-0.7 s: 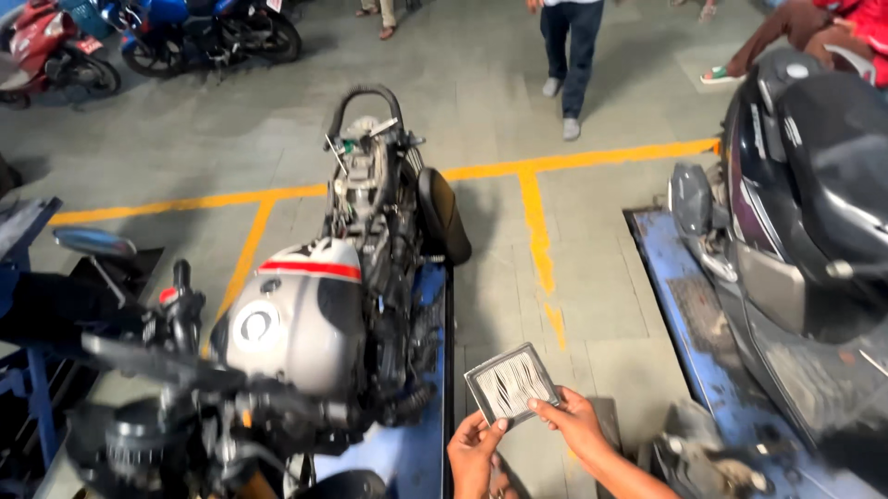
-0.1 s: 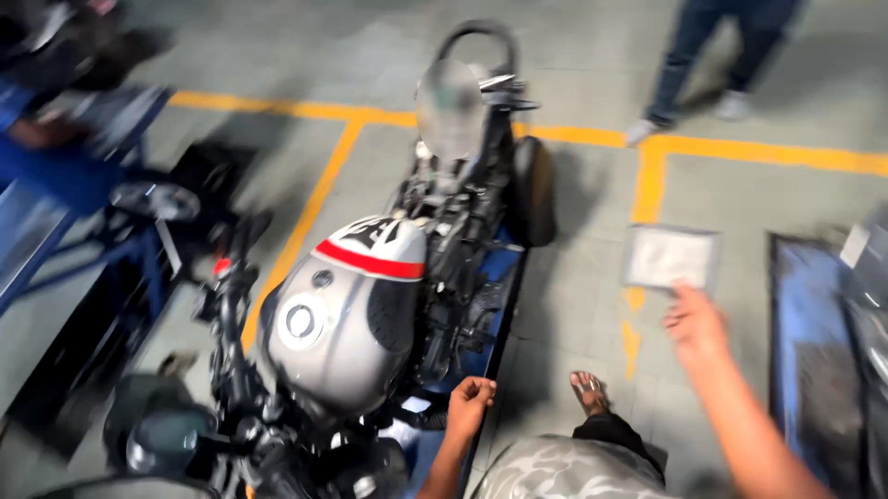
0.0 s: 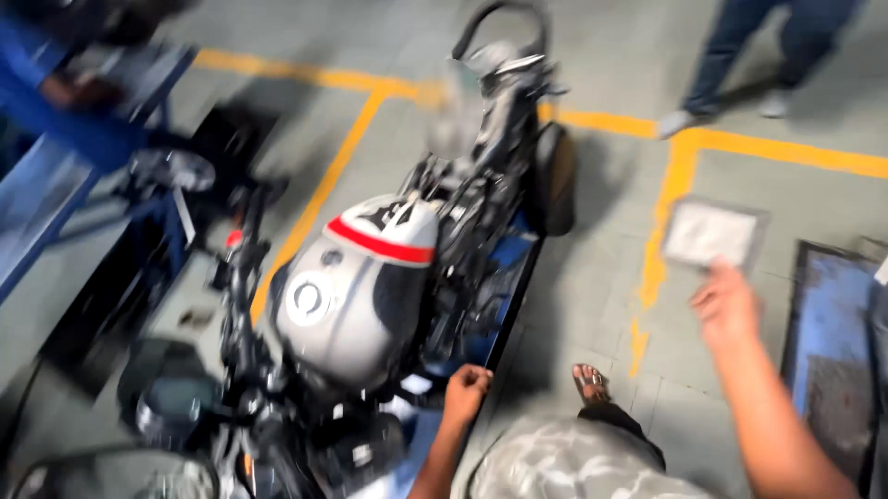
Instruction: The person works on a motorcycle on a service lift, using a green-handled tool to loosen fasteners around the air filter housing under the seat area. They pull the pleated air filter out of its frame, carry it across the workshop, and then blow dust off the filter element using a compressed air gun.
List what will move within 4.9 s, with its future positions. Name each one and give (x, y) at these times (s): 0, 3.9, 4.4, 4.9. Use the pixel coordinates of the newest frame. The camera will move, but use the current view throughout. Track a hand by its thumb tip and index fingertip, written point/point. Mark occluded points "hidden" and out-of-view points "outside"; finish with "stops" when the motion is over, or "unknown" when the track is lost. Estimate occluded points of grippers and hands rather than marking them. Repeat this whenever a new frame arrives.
pleated rectangular air filter: (713, 234) hidden outside outside
compressed air gun with teal coiled hose: hidden (517, 325) (602, 224) (657, 84)
left hand: (487, 373)/(487, 378) (519, 355)/(504, 349) (596, 260)/(586, 259) (702, 155)/(677, 154)
right hand: (720, 262)/(714, 269) (570, 308)/(573, 323) (592, 230)/(593, 238) (655, 84)/(658, 98)

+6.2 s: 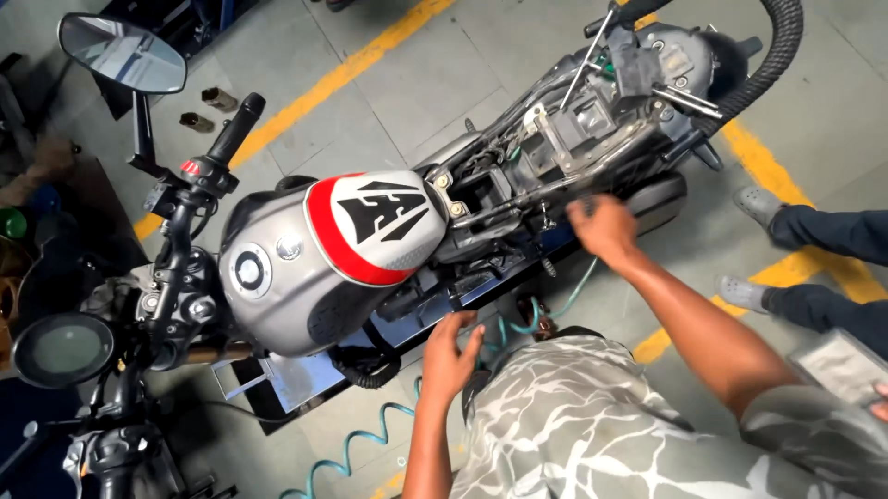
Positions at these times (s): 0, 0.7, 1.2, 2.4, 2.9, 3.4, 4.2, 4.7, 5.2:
pleated rectangular air filter: (844, 371) (844, 371) (782, 56) (498, 306) hidden hidden hidden hidden hidden
compressed air gun with teal coiled hose: (584, 200) (532, 193) (440, 273) (380, 304) (352, 301) (487, 236) (596, 137) (591, 159) (531, 198)
left hand: (482, 327)/(472, 316) (513, 295)/(476, 260) (446, 303)/(427, 288) (403, 324)/(378, 301) (395, 315)/(367, 293) (491, 286)/(456, 246) (450, 391)/(443, 396) (423, 402)/(427, 405) (432, 398)/(437, 400)
right hand: (571, 204)/(586, 206) (514, 210)/(527, 232) (735, 80)/(814, 69) (503, 290)/(510, 297) outside (470, 263)/(463, 251) (618, 124)/(611, 143) (582, 165)/(593, 191) (531, 208)/(545, 215)

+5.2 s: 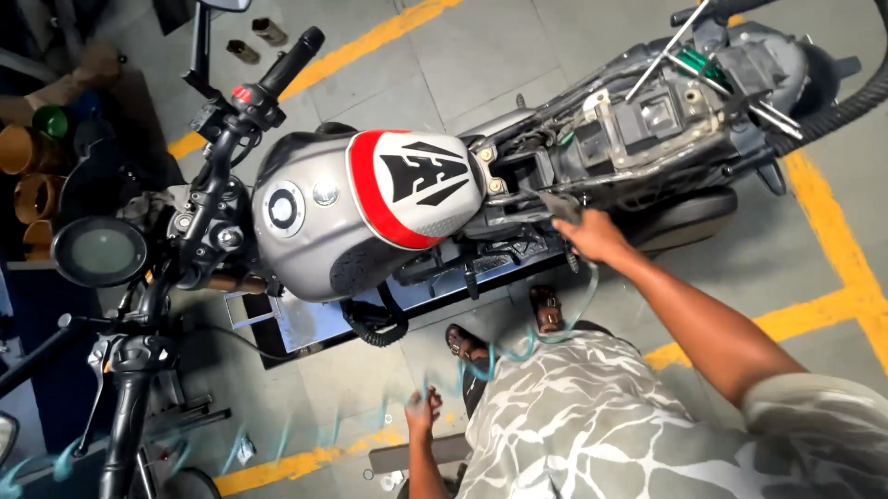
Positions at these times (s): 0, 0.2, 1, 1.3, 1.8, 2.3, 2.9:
compressed air gun with teal coiled hose: (563, 209) (558, 172) (539, 168) (526, 238) (555, 242) (547, 215) (556, 235)
left hand: (429, 386)/(433, 389) (435, 417)/(440, 422) (431, 408)/(437, 411) (437, 405)/(444, 404) (430, 410)/(436, 406) (435, 407)/(439, 411) (445, 422)/(452, 425)
right hand: (561, 219)/(574, 229) (547, 185)/(563, 193) (537, 168)/(539, 184) (523, 255)/(535, 254) (552, 250)/(570, 252) (537, 226)/(557, 227) (542, 230)/(546, 240)

